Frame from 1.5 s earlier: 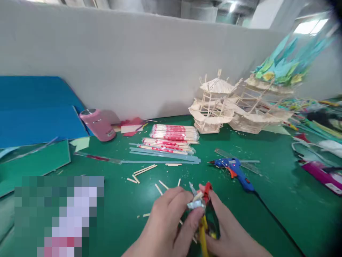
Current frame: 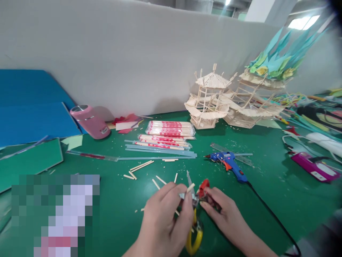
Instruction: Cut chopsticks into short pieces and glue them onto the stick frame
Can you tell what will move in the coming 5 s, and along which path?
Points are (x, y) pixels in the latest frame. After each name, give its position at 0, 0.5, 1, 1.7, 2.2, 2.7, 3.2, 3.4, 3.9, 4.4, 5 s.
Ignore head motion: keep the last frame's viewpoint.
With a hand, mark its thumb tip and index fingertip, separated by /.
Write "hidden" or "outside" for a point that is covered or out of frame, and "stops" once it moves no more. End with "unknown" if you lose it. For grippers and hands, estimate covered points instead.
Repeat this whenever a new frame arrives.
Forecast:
scissors with red and yellow handles: (197, 206) (199, 204) (202, 199) (201, 195) (201, 192) (201, 194) (200, 193) (200, 191) (195, 188) (194, 187) (199, 185)
short wooden chopstick piece: (190, 188) (195, 187) (196, 186) (195, 184) (193, 183) (195, 184) (195, 182) (196, 183) (179, 169) (173, 165) (168, 165)
left hand: (187, 197)/(193, 211) (192, 195)/(193, 216) (194, 195)/(196, 217) (191, 193)/(193, 215) (191, 191)/(191, 212) (191, 191)/(191, 216) (190, 192)/(191, 215) (192, 190)/(192, 213) (180, 173)/(179, 188) (178, 171)/(177, 184) (173, 167)/(174, 178)
right hand: (205, 204)/(202, 197) (197, 228)/(196, 232) (197, 228)/(202, 235) (200, 224)/(204, 208) (193, 221)/(207, 190) (191, 227)/(190, 224) (198, 218)/(207, 193) (188, 218)/(201, 186) (194, 203)/(201, 174) (197, 205)/(196, 184) (196, 196)/(196, 177)

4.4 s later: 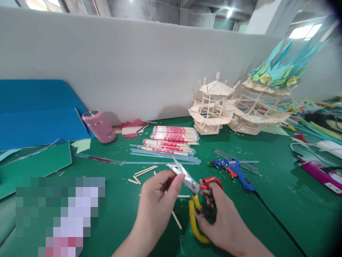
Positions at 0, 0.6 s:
left hand: (183, 176)/(182, 189) (178, 172)/(179, 183)
right hand: (202, 213)/(201, 191) (200, 203)/(201, 183)

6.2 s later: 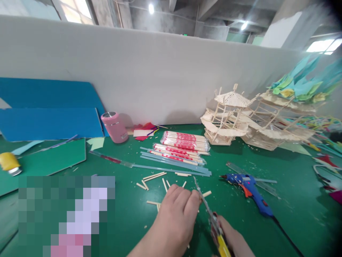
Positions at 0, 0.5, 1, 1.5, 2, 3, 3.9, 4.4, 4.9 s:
scissors with red and yellow handles: (217, 225) (216, 226) (212, 222) (216, 230) (218, 234) hidden (212, 228) (212, 229) (208, 221)
short wooden chopstick piece: (205, 195) (205, 196) (201, 191) (209, 202) (212, 207) (213, 206) (213, 207) (213, 208) (206, 199)
left hand: (196, 204)/(201, 207) (200, 198)/(198, 219) (198, 194)/(201, 209) (207, 205)/(219, 215) (211, 208)/(225, 216) (211, 205)/(219, 230) (212, 208)/(217, 229) (213, 209)/(221, 225) (205, 198)/(214, 211)

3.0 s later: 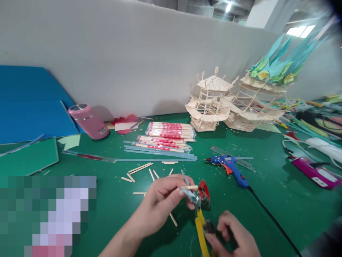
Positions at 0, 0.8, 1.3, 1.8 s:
short wooden chopstick piece: (190, 188) (192, 189) (192, 189) (185, 182)
left hand: (188, 187)/(196, 208) (191, 190)/(195, 207) (192, 190)/(199, 203) (184, 181)/(193, 192)

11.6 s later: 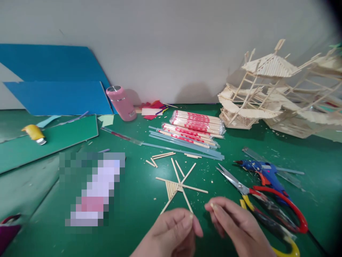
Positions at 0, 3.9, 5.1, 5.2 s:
scissors with red and yellow handles: (261, 203) hidden (252, 207) (252, 207)
short wooden chopstick piece: (191, 215) (209, 199) (161, 188) (164, 193)
left hand: (191, 215)/(198, 236) (210, 199)/(209, 207) (163, 189)/(164, 192) (165, 194)/(167, 199)

